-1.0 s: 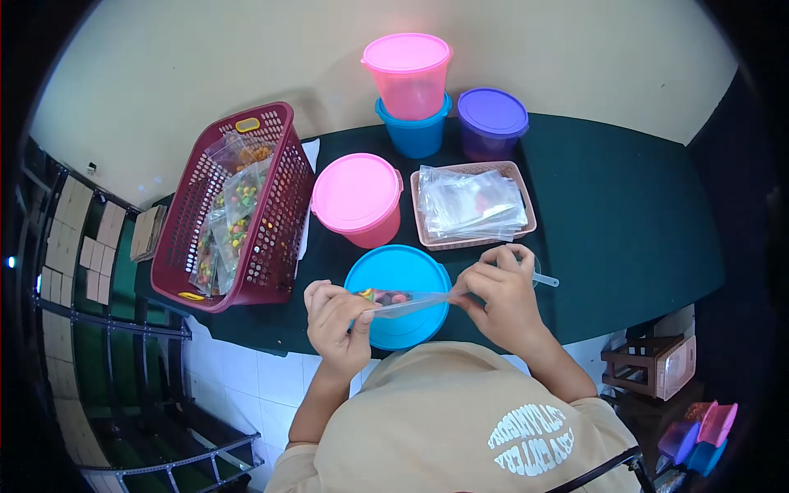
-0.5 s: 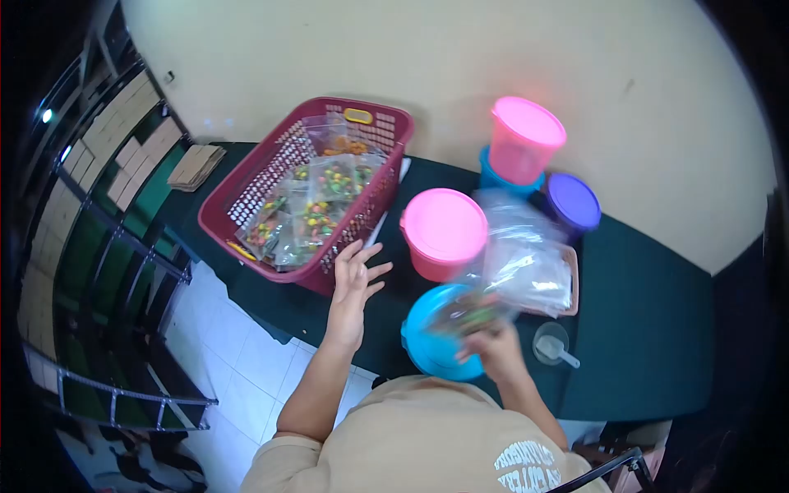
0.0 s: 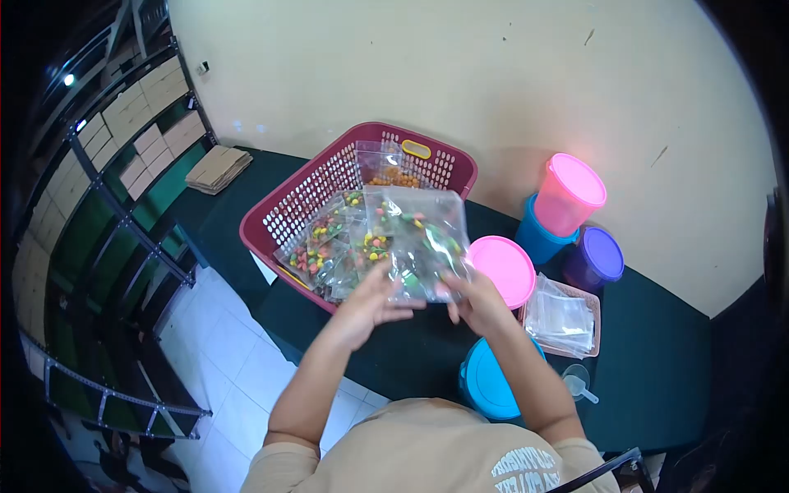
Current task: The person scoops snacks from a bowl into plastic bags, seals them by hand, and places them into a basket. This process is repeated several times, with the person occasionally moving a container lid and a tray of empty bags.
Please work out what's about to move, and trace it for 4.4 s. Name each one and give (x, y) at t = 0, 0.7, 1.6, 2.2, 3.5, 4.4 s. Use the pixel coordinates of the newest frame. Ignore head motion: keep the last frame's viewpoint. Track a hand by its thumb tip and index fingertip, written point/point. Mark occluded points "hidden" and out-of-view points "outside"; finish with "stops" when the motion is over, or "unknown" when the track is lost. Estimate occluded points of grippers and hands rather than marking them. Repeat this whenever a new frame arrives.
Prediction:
clear bag of colorful snacks: (419, 243) (386, 251) stops
empty clear plastic bag: hidden hidden (569, 317) (553, 352) (551, 381) (552, 374)
left hand: (397, 273)/(403, 262) (391, 335)/(398, 321) (498, 381)/(502, 372) (537, 364)/(538, 351) (547, 400)/(543, 395) (545, 396)/(542, 390)
right hand: (448, 270)/(437, 262) (569, 358)/(572, 356) (562, 329)/(563, 332) (535, 405)/(543, 394) (534, 415)/(544, 410) (542, 409)/(544, 402)

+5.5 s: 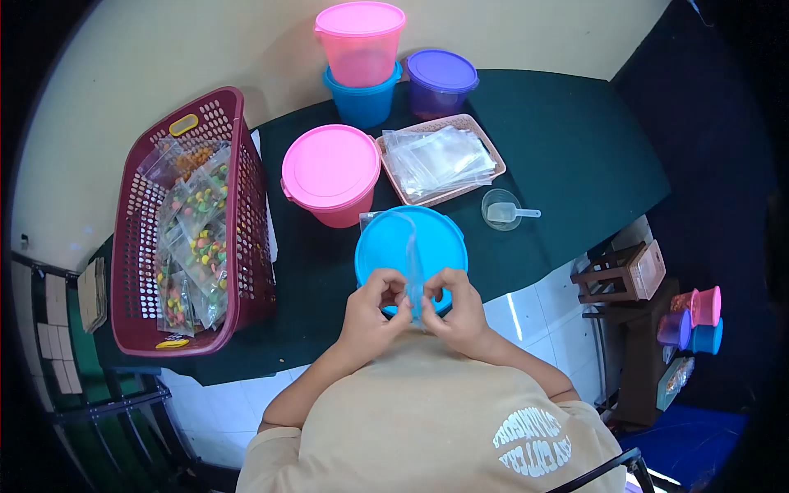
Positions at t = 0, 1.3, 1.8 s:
empty clear plastic bag: (409, 261) (346, 280) (315, 284)
left hand: (407, 302)/(402, 283) (388, 306)/(368, 269) (340, 303)/(305, 257)
right hand: (423, 303)/(433, 284) (423, 300)/(420, 282) (429, 315)/(433, 309)

